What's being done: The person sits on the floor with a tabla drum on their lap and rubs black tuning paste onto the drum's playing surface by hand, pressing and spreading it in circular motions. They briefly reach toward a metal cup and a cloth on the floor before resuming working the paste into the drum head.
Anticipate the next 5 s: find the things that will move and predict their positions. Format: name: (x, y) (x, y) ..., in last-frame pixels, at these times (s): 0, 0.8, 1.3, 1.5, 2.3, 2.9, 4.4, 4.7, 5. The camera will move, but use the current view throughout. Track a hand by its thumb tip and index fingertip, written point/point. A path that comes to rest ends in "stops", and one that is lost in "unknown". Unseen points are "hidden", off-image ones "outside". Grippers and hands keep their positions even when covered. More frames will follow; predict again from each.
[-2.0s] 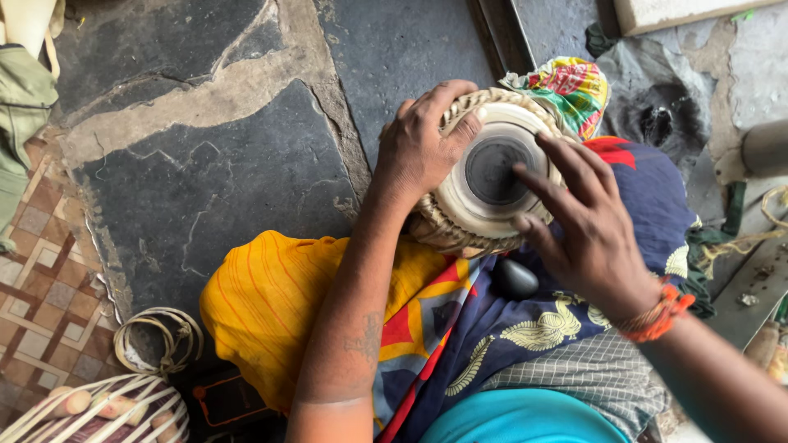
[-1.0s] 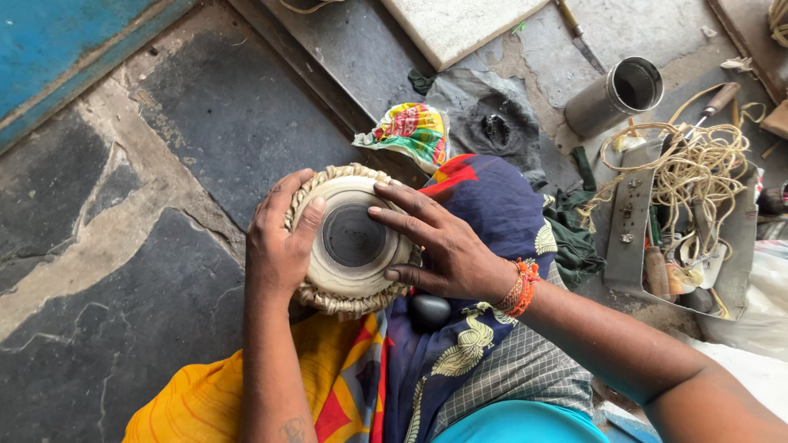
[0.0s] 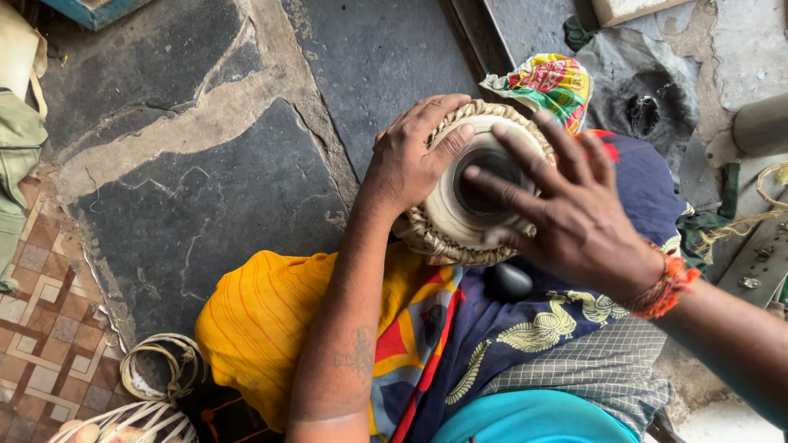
right hand: (491, 243)/(476, 175) (505, 268)/(488, 198) (512, 247)/(494, 177) (500, 268)/(480, 201) (500, 271)/(479, 206) (488, 226)/(482, 161) (485, 264)/(465, 200) (481, 237)/(464, 172) (493, 238)/(492, 170)

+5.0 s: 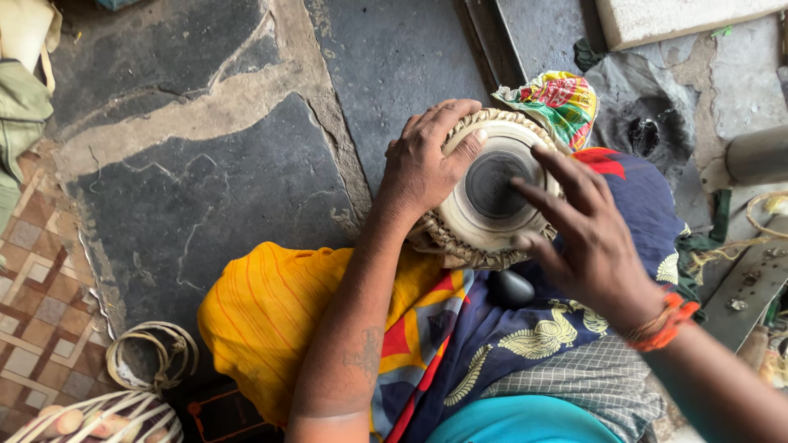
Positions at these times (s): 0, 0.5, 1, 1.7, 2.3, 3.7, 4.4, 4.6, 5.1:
right hand: (503, 243)/(506, 177) (515, 250)/(513, 182) (516, 242)/(515, 172) (515, 266)/(501, 195) (514, 257)/(504, 190) (518, 265)/(500, 197) (524, 262)/(507, 194) (505, 272)/(487, 210) (489, 232)/(481, 172)

